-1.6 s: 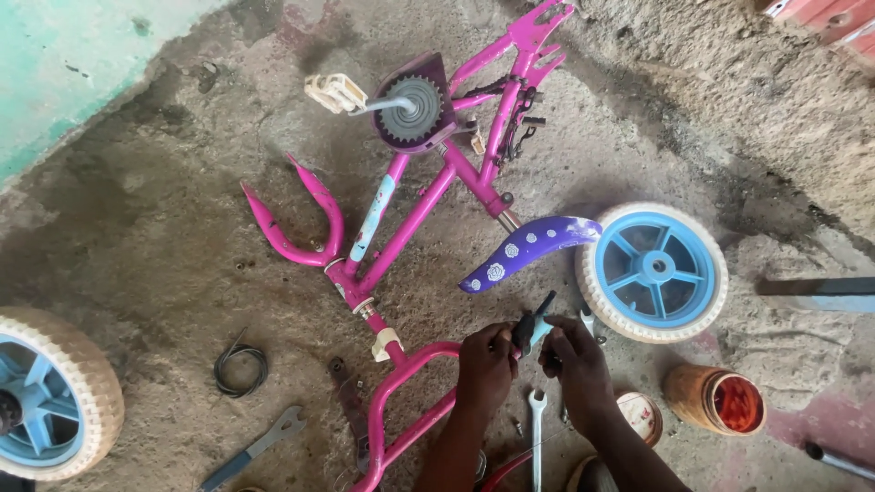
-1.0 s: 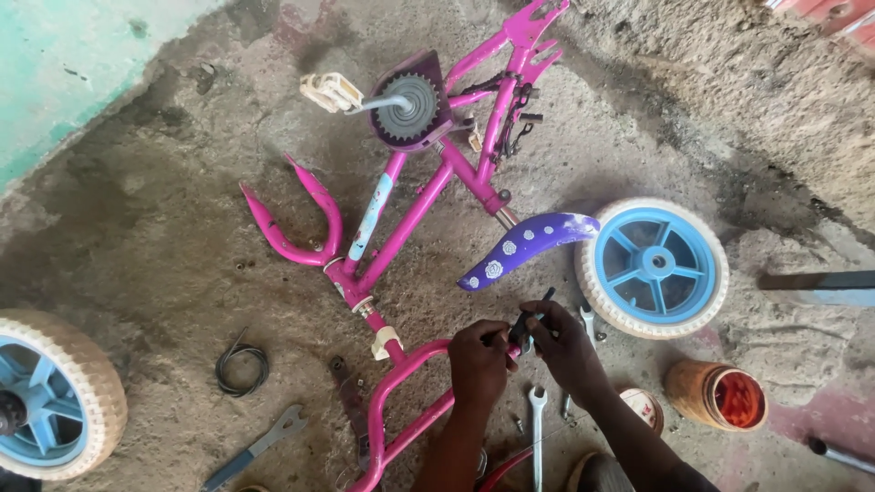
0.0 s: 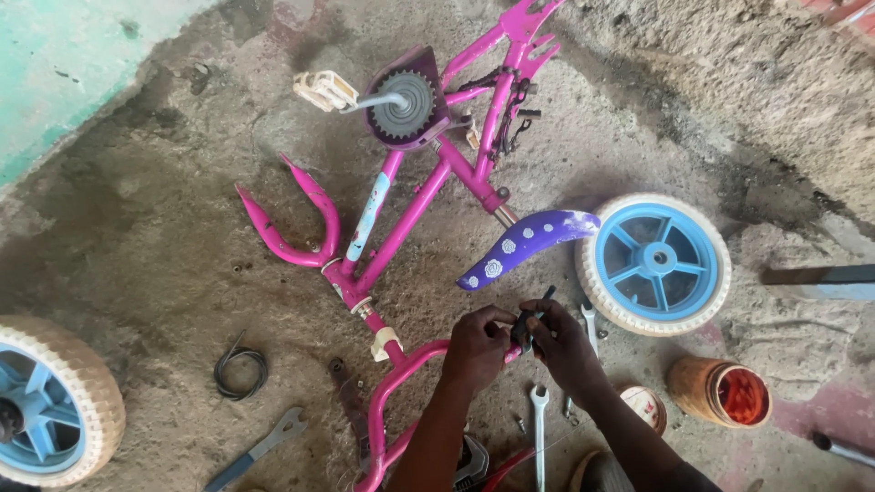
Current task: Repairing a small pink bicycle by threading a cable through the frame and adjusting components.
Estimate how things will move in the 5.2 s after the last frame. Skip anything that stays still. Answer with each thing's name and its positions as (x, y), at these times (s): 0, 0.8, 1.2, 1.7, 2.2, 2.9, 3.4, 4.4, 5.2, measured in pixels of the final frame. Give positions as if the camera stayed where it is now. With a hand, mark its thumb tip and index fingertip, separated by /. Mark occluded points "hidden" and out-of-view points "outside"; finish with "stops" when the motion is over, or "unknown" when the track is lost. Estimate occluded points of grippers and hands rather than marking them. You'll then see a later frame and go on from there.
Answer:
left hand: (504, 338)/(514, 325) (498, 338)/(513, 330) (492, 330)/(508, 322) (496, 330)/(510, 321) (503, 326)/(517, 321) (503, 326)/(516, 326) (505, 320)/(516, 316) (516, 323)/(523, 323) (517, 312)/(525, 311)
right hand: (530, 322)/(521, 311) (530, 318)/(521, 309) (521, 334)/(517, 307) (515, 348)/(523, 328) (522, 346)/(526, 314) (539, 326)/(525, 308) (539, 321)/(524, 308) (542, 321)/(531, 316) (546, 320)/(540, 301)

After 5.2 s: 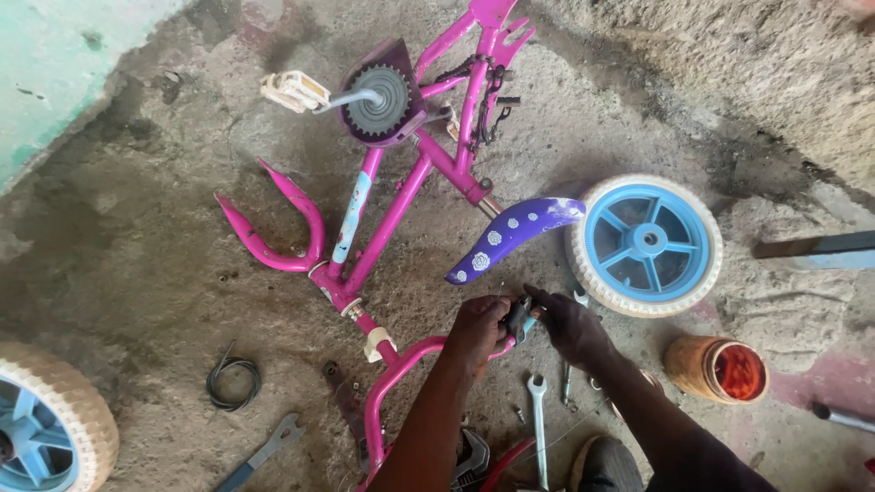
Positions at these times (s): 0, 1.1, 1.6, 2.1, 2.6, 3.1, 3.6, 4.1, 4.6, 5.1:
thin metal brake cable: (506, 309) (498, 317) stops
left hand: (505, 303)/(514, 302) (497, 315)/(508, 317) (497, 310)/(506, 319) (489, 311)/(506, 312) (477, 310)/(499, 313) (478, 323)/(485, 310) (491, 326)/(497, 321) (489, 328)/(496, 329) (491, 329)/(499, 328) (489, 323)/(497, 318)

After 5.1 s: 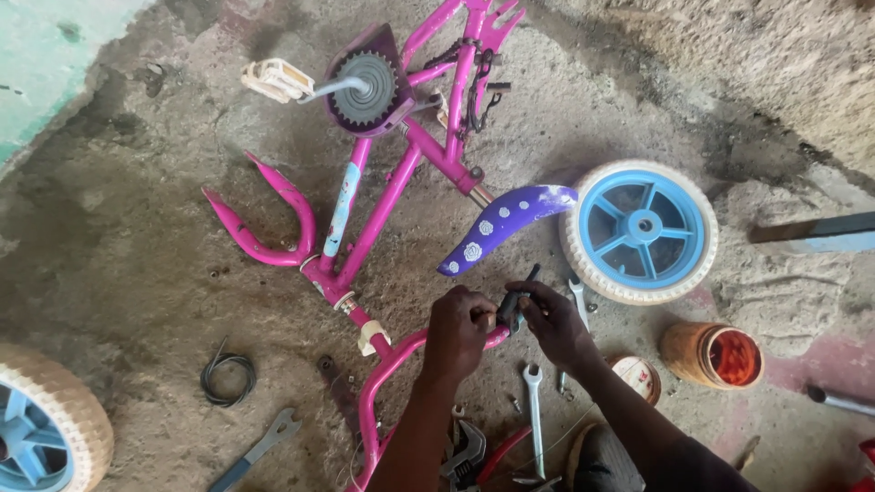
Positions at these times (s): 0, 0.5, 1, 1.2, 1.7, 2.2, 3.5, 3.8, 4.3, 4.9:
small pink bicycle frame: (395, 183) (395, 183) (395, 183) (395, 183) (395, 183) (385, 196) (609, 191) (636, 183) (622, 183) (624, 171)
thin metal brake cable: (492, 316) (486, 314) (484, 318) (483, 313) (519, 341) hidden hidden hidden hidden hidden
left hand: (488, 319)/(495, 313) (473, 318)/(484, 313) (473, 320)/(480, 321) (465, 320)/(474, 317) (513, 351)/(526, 325) (284, 254)/(309, 259) (555, 177)/(540, 168) (535, 183)/(528, 167) (546, 184)/(539, 159) (552, 185)/(540, 163)
right hand: (524, 300)/(510, 289) (544, 300)/(536, 283) (526, 354)/(525, 358) (521, 363)/(524, 353) (534, 328)/(512, 331) (488, 321)/(511, 313) (468, 323)/(451, 314) (496, 324)/(485, 308) (446, 320)/(458, 310) (454, 307)/(469, 317)

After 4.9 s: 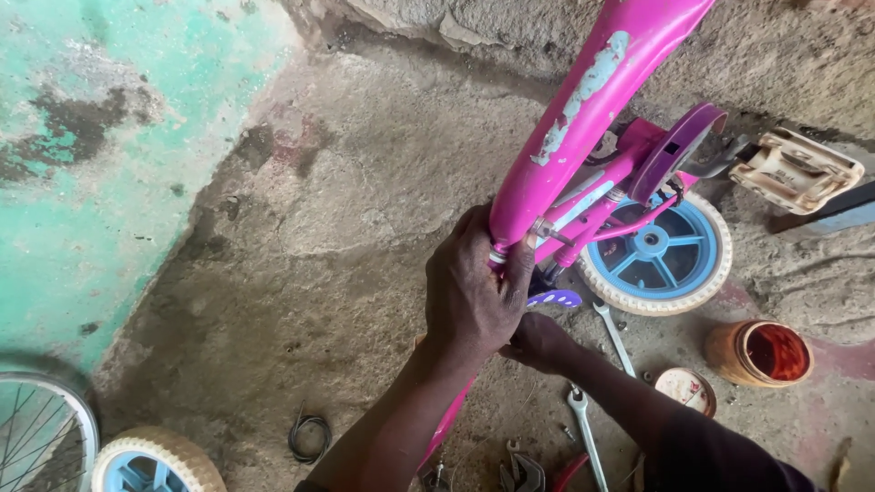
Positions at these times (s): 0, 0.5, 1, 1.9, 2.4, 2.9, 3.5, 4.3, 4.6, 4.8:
small pink bicycle frame: (574, 219) (585, 217) (596, 214) (594, 215) (596, 214) stops
left hand: (526, 238)/(516, 220) (536, 244)/(524, 227) (545, 243)/(530, 224) (547, 242)/(535, 228) (549, 240)/(537, 228) (553, 238)/(541, 226) (553, 240)/(542, 222) (553, 240)/(542, 229) stops
right hand: (501, 346)/(517, 352) (510, 339)/(514, 351) (515, 346)/(504, 356) (475, 371)/(457, 382) (482, 353)/(460, 374) (475, 350)/(463, 374) (478, 352)/(471, 375) (527, 376)/(516, 393) (524, 386)/(511, 401) (525, 389)/(511, 403)

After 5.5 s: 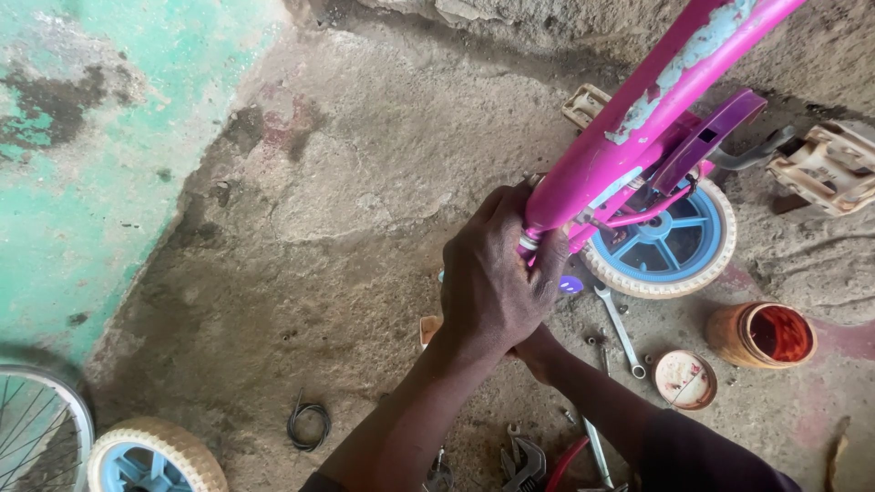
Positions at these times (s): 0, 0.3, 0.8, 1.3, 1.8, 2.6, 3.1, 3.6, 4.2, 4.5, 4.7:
small pink bicycle frame: (607, 193) (618, 196) (616, 194) (610, 193) (607, 191) (615, 193) (615, 194) (617, 195) (607, 190) (581, 202) (535, 194)
left hand: (568, 222)/(554, 202) (571, 225)/(559, 202) (566, 223)/(555, 206) (563, 222)/(550, 208) (554, 216)/(541, 192) (562, 220)/(545, 206) (561, 223)/(547, 203) (565, 223)/(551, 206) (556, 211)/(542, 190) (530, 194)/(518, 182) (460, 170)/(460, 160)
right hand: (500, 328)/(477, 343) (503, 328)/(478, 342) (486, 348)/(475, 368) (485, 352)/(479, 373) (484, 351)/(479, 373) (484, 350)/(475, 371) (489, 352)/(482, 369) (497, 346)/(490, 369) (496, 356)/(487, 374) stops

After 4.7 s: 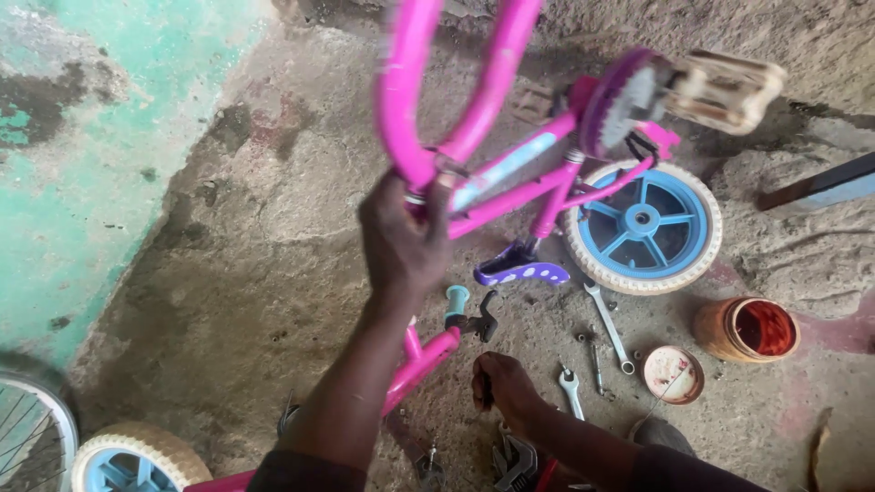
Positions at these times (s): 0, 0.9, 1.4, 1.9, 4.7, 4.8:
small pink bicycle frame: (517, 197) (425, 175) (419, 205) (414, 214) stops
left hand: (442, 174)/(443, 164) (323, 155)/(329, 157) (316, 211)/(324, 215) (392, 354)/(395, 329) unknown
right hand: (484, 360)/(477, 376) (478, 362)/(475, 380) (466, 395)/(462, 415) (458, 431)/(461, 448) (566, 378)/(570, 368) (570, 376)/(573, 371)

